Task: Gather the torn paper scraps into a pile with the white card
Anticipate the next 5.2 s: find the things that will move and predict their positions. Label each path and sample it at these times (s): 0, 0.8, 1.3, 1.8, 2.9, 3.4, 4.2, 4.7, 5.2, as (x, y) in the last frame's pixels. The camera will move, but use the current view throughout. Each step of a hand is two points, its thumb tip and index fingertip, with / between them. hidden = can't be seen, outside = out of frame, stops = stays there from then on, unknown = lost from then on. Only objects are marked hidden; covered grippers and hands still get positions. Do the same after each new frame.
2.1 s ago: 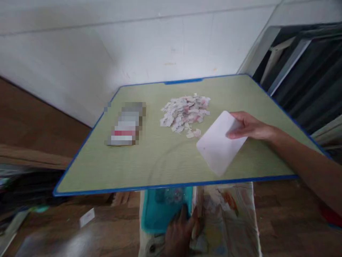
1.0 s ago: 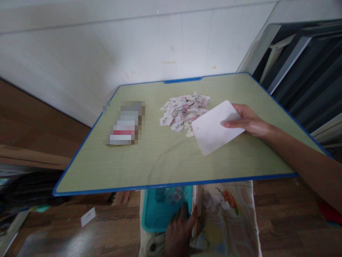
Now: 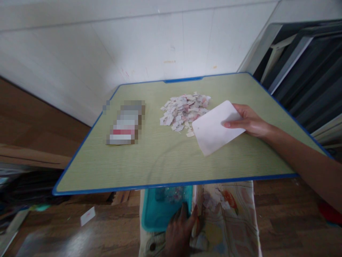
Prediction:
white card: (218, 128) (222, 112) (222, 112) (220, 112) (223, 114) (219, 119) (223, 118) (219, 127) (218, 144)
square white paper scrap: hidden hidden hidden (197, 140) (196, 152) (196, 152) (196, 152) (209, 169) (222, 185)
narrow white paper scrap: hidden hidden hidden hidden (197, 145) (201, 148) (208, 159) (210, 163) (217, 180)
left hand: (190, 235)/(196, 205) (186, 226)/(195, 206) (185, 226)/(196, 205) (189, 239)/(195, 205) (191, 239)/(195, 205) (186, 229)/(195, 205) (191, 240)/(196, 205) (194, 248)/(195, 205) (195, 255)/(194, 206)
right hand: (225, 126)/(220, 117) (229, 113)/(228, 101) (229, 113)/(228, 103) (227, 115)/(226, 103) (229, 115)/(228, 103) (227, 120)/(224, 108) (229, 118)/(228, 109) (226, 125)/(221, 115) (228, 138)/(217, 127)

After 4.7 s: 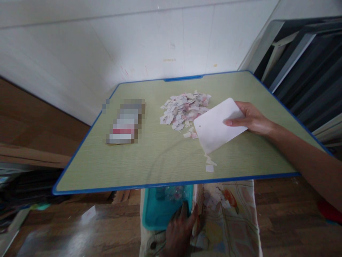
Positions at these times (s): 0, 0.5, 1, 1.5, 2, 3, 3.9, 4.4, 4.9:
white card: (220, 126) (219, 143) (219, 126) (219, 141) (220, 150) (218, 114) (220, 119) (219, 120) (219, 123)
square white paper scrap: (209, 168) (223, 184) hidden hidden hidden hidden hidden hidden hidden
narrow white paper scrap: (210, 162) (218, 179) (219, 181) (219, 181) hidden hidden hidden hidden hidden
left hand: (194, 246)/(195, 204) (195, 254)/(194, 205) (191, 245)/(195, 205) (194, 252)/(194, 204) (193, 250)/(194, 204) (190, 243)/(195, 204) (193, 249)/(195, 204) (194, 245)/(195, 204) (190, 238)/(195, 205)
right hand: (227, 124)/(222, 114) (229, 137)/(217, 125) (228, 124)/(223, 114) (229, 136)/(219, 125) (230, 145)/(219, 136) (226, 116)/(224, 104) (227, 121)/(224, 109) (226, 119)/(223, 108) (227, 121)/(223, 112)

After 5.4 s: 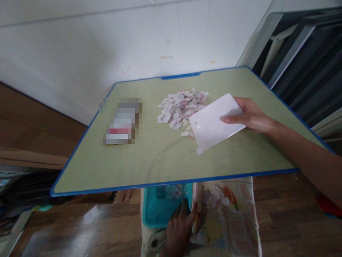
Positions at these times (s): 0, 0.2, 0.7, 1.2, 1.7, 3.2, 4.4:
white card: (217, 122) (217, 122) (218, 117) (219, 119) (219, 120) (219, 125) (214, 116)
square white paper scrap: (199, 151) (200, 151) (197, 143) (199, 146) (200, 148) hidden hidden
left hand: (190, 226)/(195, 202) (194, 244)/(195, 202) (189, 230)/(195, 202) (187, 224)/(195, 201) (195, 244)/(195, 202) (192, 245)/(195, 203) (194, 248)/(195, 202)

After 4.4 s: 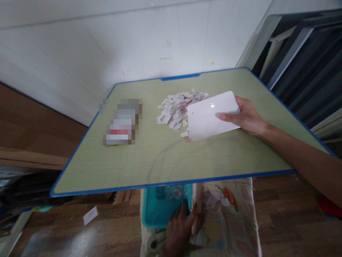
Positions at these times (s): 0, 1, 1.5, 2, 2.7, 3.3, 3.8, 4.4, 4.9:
white card: (214, 116) (199, 141) (198, 145) (198, 147) (216, 109) (215, 115) (220, 130) (220, 148) (219, 144)
left hand: (194, 249)/(194, 203) (193, 246)/(195, 203) (191, 252)/(194, 204) (182, 226)/(195, 204) (185, 224)/(198, 202) (181, 220)/(197, 202) (182, 218)/(197, 202) stops
right hand: (221, 117)/(218, 106) (213, 141)/(205, 127) (213, 146)/(204, 132) (214, 146)/(205, 131) (224, 109)/(222, 99) (222, 116)/(221, 106) (227, 126)/(223, 117) (230, 139)/(219, 130) (228, 137)/(213, 125)

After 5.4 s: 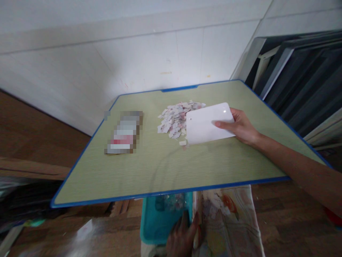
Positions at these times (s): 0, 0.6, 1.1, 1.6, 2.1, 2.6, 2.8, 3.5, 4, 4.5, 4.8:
white card: (210, 124) (210, 124) (202, 135) (197, 143) (194, 145) (192, 158) (191, 151) (198, 132) (205, 128) (196, 137) (196, 137)
pink paper scrap: (184, 148) (184, 148) hidden hidden hidden hidden hidden hidden (181, 152) (174, 163) (175, 163)
right hand: (217, 124)/(214, 116) (217, 125)/(214, 117) (211, 135)/(206, 127) (208, 144)/(201, 133) (207, 146)/(199, 135) (207, 156)/(198, 146) (205, 151)/(198, 141) (211, 133)/(205, 121) (215, 126)/(210, 117) (209, 137)/(203, 127) (208, 138)/(202, 127)

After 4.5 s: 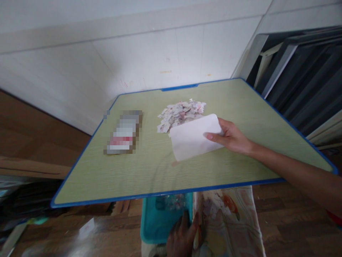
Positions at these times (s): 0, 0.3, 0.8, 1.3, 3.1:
white card: (197, 137) (196, 137) (192, 144) (191, 147) (190, 155)
pink paper scrap: (174, 163) (174, 163) (172, 171) (169, 176) hidden
right hand: (209, 137)/(203, 127) (208, 137)/(202, 126) (206, 144)/(198, 133) (206, 148)/(198, 138) (205, 163)/(202, 164)

